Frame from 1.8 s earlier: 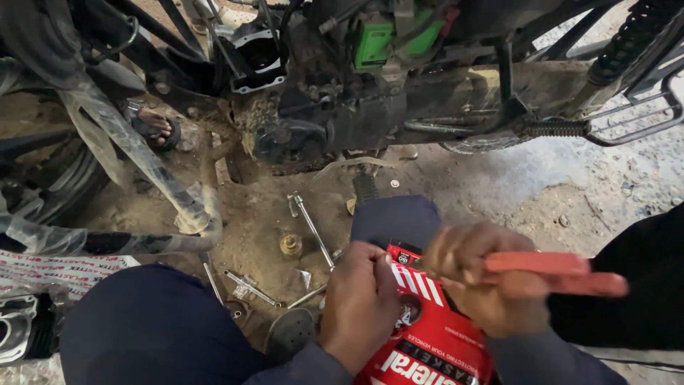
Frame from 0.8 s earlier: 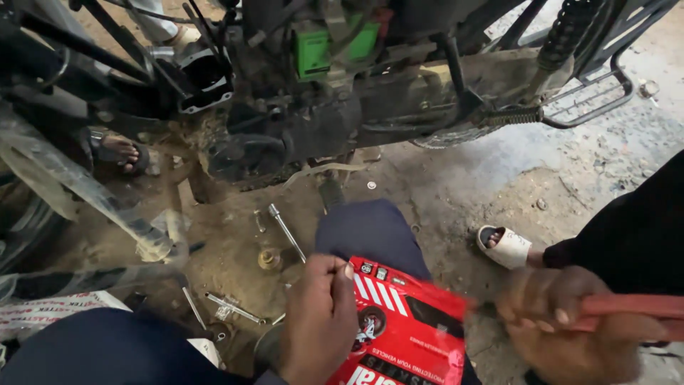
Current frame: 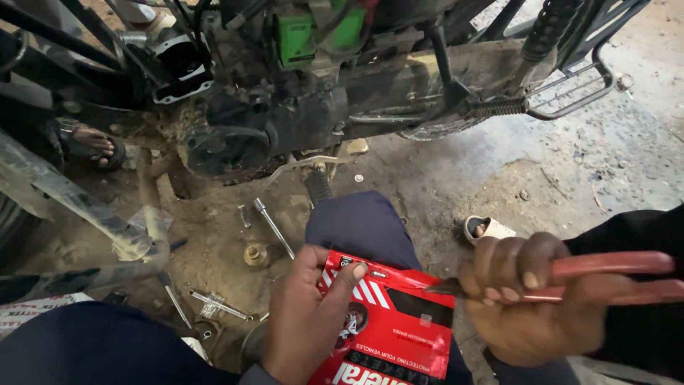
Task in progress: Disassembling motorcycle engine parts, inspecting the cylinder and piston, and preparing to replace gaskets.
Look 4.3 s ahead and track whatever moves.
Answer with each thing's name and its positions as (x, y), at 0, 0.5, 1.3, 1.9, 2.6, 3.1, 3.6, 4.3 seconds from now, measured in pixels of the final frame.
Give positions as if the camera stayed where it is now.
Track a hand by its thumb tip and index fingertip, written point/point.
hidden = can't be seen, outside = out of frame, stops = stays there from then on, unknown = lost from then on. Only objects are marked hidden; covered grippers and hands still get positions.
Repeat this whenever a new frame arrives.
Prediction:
red gasket kit packet: (383, 332) (384, 335) (130, 225) (45, 248) (73, 261) (246, 272) (232, 325) (226, 343)
red-handled pliers: (556, 280) (548, 282) (491, 177) (355, 255) (276, 183) (277, 186) stops
left hand: (359, 263)/(346, 268) (356, 266)/(347, 273) outside/(1, 238) outside outside (150, 272)/(155, 279) (184, 285)/(205, 297) (222, 296)/(220, 314)
right hand: (626, 288)/(531, 288) (628, 289)/(522, 299) (489, 193)/(460, 218) (354, 269)/(366, 257) (291, 177)/(294, 164) (298, 227)/(296, 227) (286, 281)/(276, 275) (258, 295)/(246, 282)

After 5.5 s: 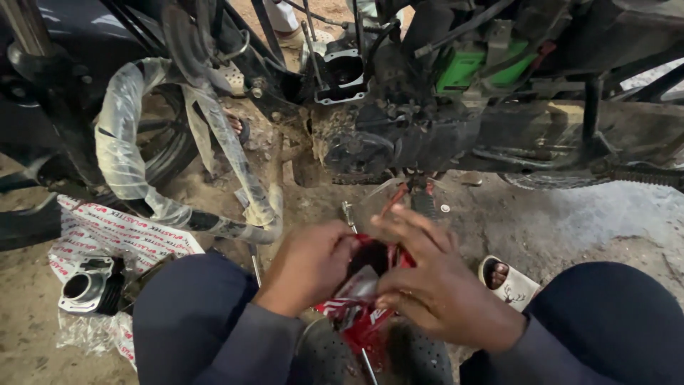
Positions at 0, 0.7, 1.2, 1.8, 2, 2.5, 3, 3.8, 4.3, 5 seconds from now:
red gasket kit packet: (363, 294) (362, 268) (401, 287) (381, 262) (389, 253) (385, 222) (390, 227) (397, 212) (379, 227) (416, 224)
left hand: (351, 238)/(352, 237) (324, 224)/(319, 225) (378, 256)/(371, 257) (371, 238)/(370, 245) (382, 243)/(386, 251) (386, 252)/(382, 242) (378, 236)/(374, 220) (387, 244)/(384, 219) (413, 249)/(406, 227) (335, 215)/(356, 209)
right hand: (380, 310)/(383, 304) (383, 301)/(381, 294) (411, 239)/(419, 223) (408, 255)/(405, 232) (397, 270)/(401, 248) (413, 252)/(406, 258) (413, 250)/(407, 244) (404, 254)/(416, 237) (411, 255)/(412, 242) (491, 224)/(478, 210)

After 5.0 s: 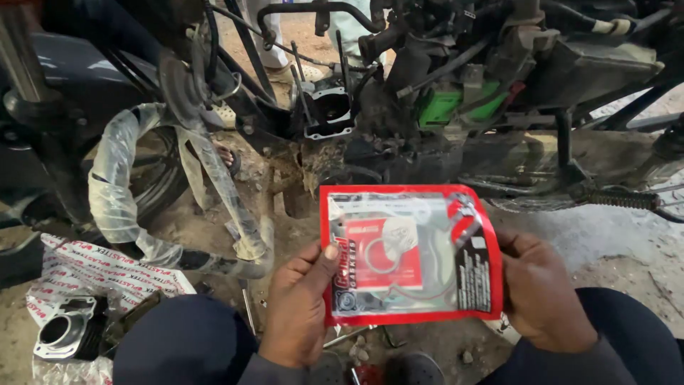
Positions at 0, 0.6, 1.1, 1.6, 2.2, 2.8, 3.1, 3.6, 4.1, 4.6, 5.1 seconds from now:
red gasket kit packet: (409, 255) (411, 259) (392, 260) (393, 258) (398, 246) (403, 239) (427, 233) (452, 223) (431, 236) (392, 257) (402, 248)
green cylinder base gasket: (411, 257) (416, 261) (409, 259) (448, 246) (461, 237) (495, 217) (527, 212) (556, 216) (594, 220) (607, 194) (492, 219)
left hand: (332, 248)/(352, 241) (337, 248)/(353, 241) (332, 247)/(346, 237) (333, 247)/(347, 237) (326, 244)/(339, 233) (328, 243)/(343, 231) (340, 244)/(352, 232) (352, 246)/(368, 234) (353, 244)/(374, 230) (355, 255)/(376, 245) (347, 256)/(360, 241)
right hand: (481, 253)/(469, 239) (493, 230)/(482, 228) (491, 243)/(482, 238) (473, 248)/(459, 242) (479, 245)/(459, 232) (524, 220)/(507, 220) (581, 208)/(541, 201) (613, 238)/(578, 218) (671, 267)/(622, 239) outside/(639, 224) (510, 244)/(519, 243)

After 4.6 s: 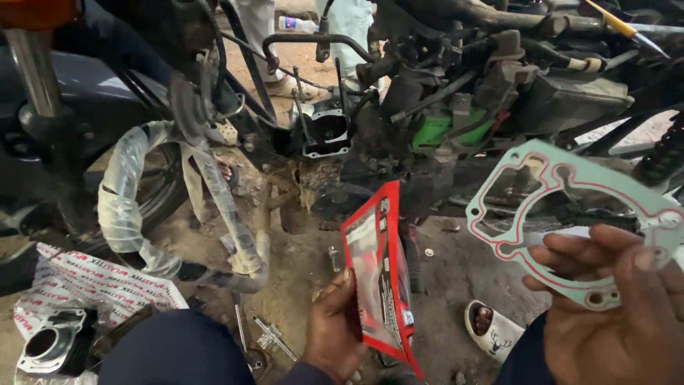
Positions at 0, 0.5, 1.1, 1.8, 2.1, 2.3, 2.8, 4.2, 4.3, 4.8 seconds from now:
red gasket kit packet: (378, 276) (388, 265) (409, 308) (372, 323) (359, 330) (359, 345) (366, 369) stops
green cylinder base gasket: (575, 222) (475, 243) (488, 260) (442, 268) (460, 255) (462, 262) (450, 269) (419, 298) stops
left hand: (347, 276)/(368, 266) (339, 277)/(352, 262) (361, 294)/(359, 265) (367, 315)/(370, 296) (358, 323)/(352, 318) (369, 342)/(348, 331) (361, 306)/(360, 302) (348, 272)/(380, 286) (358, 281)/(381, 287) (360, 285)/(379, 286)
right hand: (658, 265)/(604, 250) (491, 267)/(499, 266) (477, 286)/(492, 283) (439, 302)/(479, 298) (498, 241)/(472, 256) (518, 236)/(494, 257) (504, 242)/(474, 247) (476, 283)/(468, 283) (476, 282)/(467, 281) (471, 277)/(464, 269)

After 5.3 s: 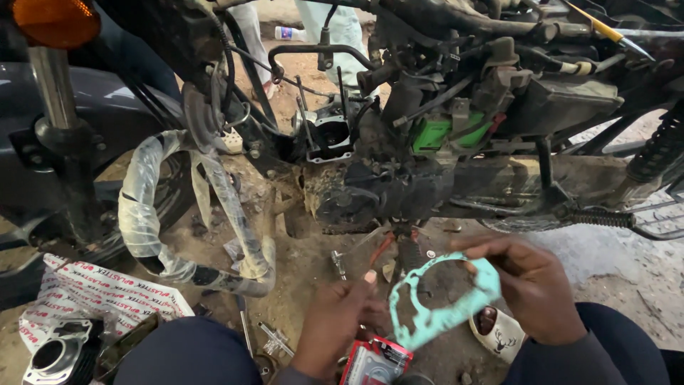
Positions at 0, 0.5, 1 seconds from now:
green cylinder base gasket: (444, 299) (420, 264) (402, 264)
left hand: (371, 278)/(380, 299) (358, 264)/(389, 287) (374, 281)/(387, 285)
right hand: (481, 266)/(475, 256) (470, 259)/(460, 243) (455, 263)/(448, 248)

